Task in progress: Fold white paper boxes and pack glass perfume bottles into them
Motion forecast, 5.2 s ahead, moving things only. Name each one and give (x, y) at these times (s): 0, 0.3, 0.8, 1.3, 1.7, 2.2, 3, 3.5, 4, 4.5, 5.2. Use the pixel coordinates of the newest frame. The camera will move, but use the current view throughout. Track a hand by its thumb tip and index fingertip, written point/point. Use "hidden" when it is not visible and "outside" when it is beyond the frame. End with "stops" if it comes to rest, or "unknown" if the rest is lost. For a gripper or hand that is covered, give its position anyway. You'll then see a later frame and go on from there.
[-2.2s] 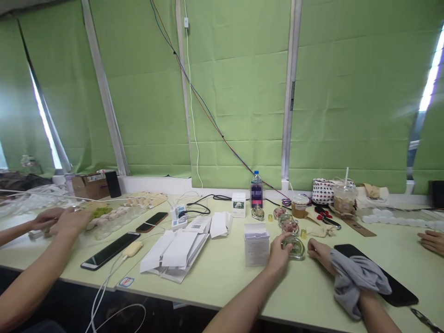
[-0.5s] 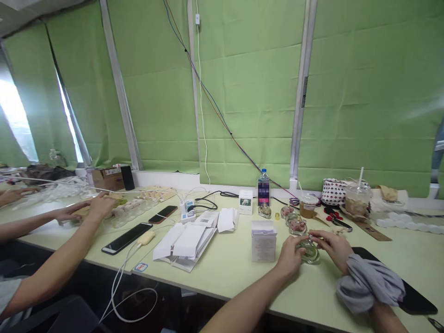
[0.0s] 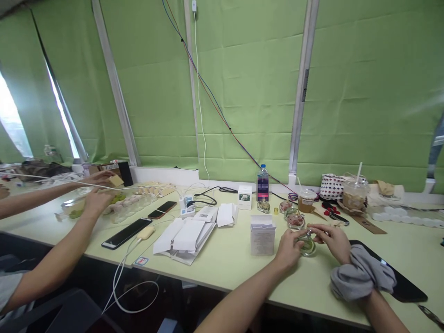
white paper perfume box: (263, 236) (263, 236) (263, 236) (263, 236) (263, 236) (263, 232) (258, 239) (259, 229) (257, 226) stops
green glass perfume bottle: (307, 244) (308, 246) (307, 247) (304, 246) (303, 246) (302, 245) (301, 246) (301, 245) (300, 230) stops
left hand: (303, 244)/(307, 230) (306, 244)/(309, 229) (305, 244)/(309, 229) (299, 248)/(302, 233) (298, 249)/(301, 230) (275, 237)/(247, 216) (242, 234)/(259, 216) (265, 235)/(248, 207) (266, 231)/(245, 210) (261, 243)/(259, 235) (267, 250)/(271, 240)
right hand: (311, 229)/(308, 233) (312, 228)/(309, 233) (311, 229)/(308, 232) (305, 230)/(301, 232) (303, 234)/(300, 233) (303, 233)/(299, 233) (304, 233)/(300, 233) (304, 236)/(298, 231) (303, 224)/(298, 220) (317, 226)/(316, 225) (316, 234)/(320, 235)

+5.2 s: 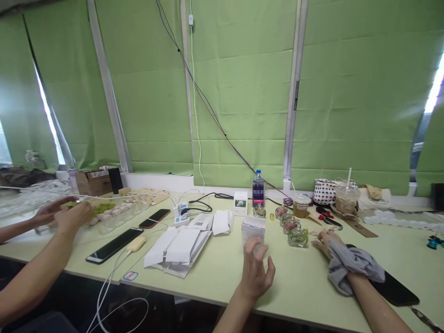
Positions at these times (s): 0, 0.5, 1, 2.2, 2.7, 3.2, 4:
pink glass perfume bottle: (291, 225) (291, 225) (291, 225) (289, 220) (295, 261) (295, 264) (295, 265)
gold bottle cap: hidden hidden hidden hidden (314, 240) (314, 240) (312, 253)
left hand: (265, 259)/(268, 248) (265, 259)/(269, 248) (264, 260)/(268, 248) (262, 260)/(267, 248) (293, 271)/(289, 245) (289, 273)/(295, 258) (288, 272)/(292, 252)
right hand: (312, 240)/(316, 240) (310, 235)/(313, 238) (310, 235)/(305, 229) (301, 216)/(299, 214) unknown

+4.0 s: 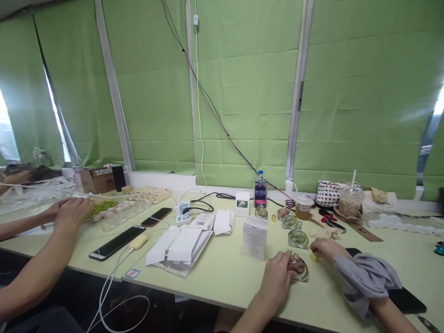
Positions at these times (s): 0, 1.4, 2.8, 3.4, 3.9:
right hand: (317, 251)/(314, 253) (311, 272)/(311, 278) (298, 249)/(292, 253) stops

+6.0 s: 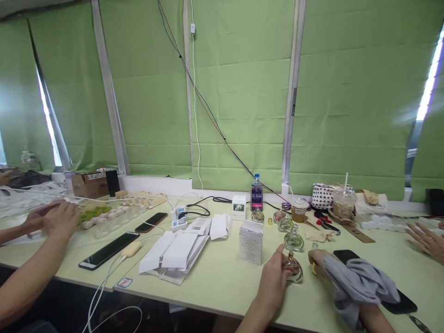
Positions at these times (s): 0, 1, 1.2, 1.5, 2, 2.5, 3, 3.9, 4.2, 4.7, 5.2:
white paper perfume box: (251, 243) (251, 243) (251, 243) (251, 243) (251, 243) (251, 243) (251, 243) (262, 255) (274, 272) (271, 269) (272, 268)
pink glass perfume bottle: (293, 269) (293, 269) (294, 270) (293, 270) (294, 272) (290, 268) (292, 258) (293, 239) (276, 251) (273, 252) (271, 255)
gold bottle cap: (314, 268) (291, 253) (291, 255) (290, 255) (292, 256) (287, 246) (295, 242) (304, 230) (289, 240) (285, 243) (277, 250)
left hand: (285, 275)/(285, 246) (288, 273)/(291, 260) (287, 275)/(291, 260) (285, 277)/(291, 257) (283, 277)/(289, 253) (282, 260)/(285, 252) (282, 262)/(274, 245) (266, 262)/(256, 242) (277, 275)/(266, 251) (276, 275)/(255, 246) (275, 276)/(259, 248)
right hand: (310, 260)/(314, 266) (294, 253)/(282, 251) (293, 251)/(281, 250) (294, 253)/(283, 251) (296, 256)/(284, 254) (290, 245)/(280, 236) (293, 251)/(286, 235) (297, 238)/(299, 223) (285, 248)/(285, 232) (282, 249)/(280, 236) (279, 253)/(268, 238)

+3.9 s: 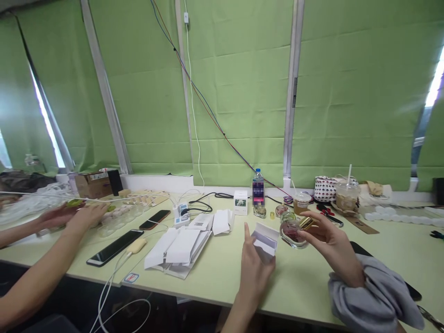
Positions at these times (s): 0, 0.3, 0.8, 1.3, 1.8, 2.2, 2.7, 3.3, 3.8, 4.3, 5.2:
white paper perfume box: (264, 248) (276, 265) (273, 261) (274, 260) (268, 255) (266, 254) (267, 254) (268, 255) (270, 260) stops
pink glass perfume bottle: (294, 232) (278, 245) (275, 245) (273, 248) (266, 248) (263, 248) hidden hidden hidden hidden hidden
gold bottle cap: (305, 223) (291, 233) (286, 236) (278, 243) (272, 246) hidden hidden hidden hidden hidden hidden
left hand: (268, 255)/(257, 235) (279, 267)/(268, 244) (279, 267)/(257, 240) (277, 268)/(261, 241) (274, 265)/(262, 245) (274, 265)/(266, 246) (274, 264)/(268, 248) (274, 264)/(260, 241) (272, 260)/(262, 241) (260, 247)/(262, 247) (259, 247)/(254, 246)
right hand: (299, 231)/(301, 216) (286, 241)/(286, 226) (284, 243)/(281, 230) (280, 246)/(269, 232) (275, 249)/(263, 235) (274, 247)/(262, 238) (269, 245)/(267, 253) (279, 239)/(272, 238) (276, 238)/(273, 243) (276, 239)/(272, 243) (275, 243)/(275, 242)

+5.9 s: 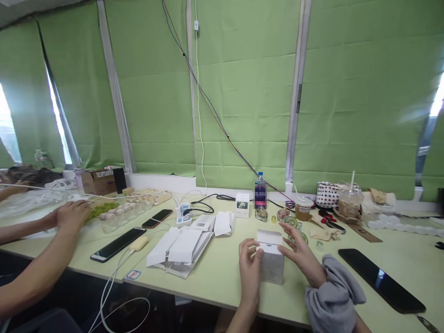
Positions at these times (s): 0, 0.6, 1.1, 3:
left hand: (261, 247)/(258, 246) (256, 245)/(255, 245) (254, 244)/(255, 241) (289, 287)/(285, 265)
right hand: (278, 243)/(280, 226) (274, 254)/(264, 244) (272, 247)/(262, 245) unknown

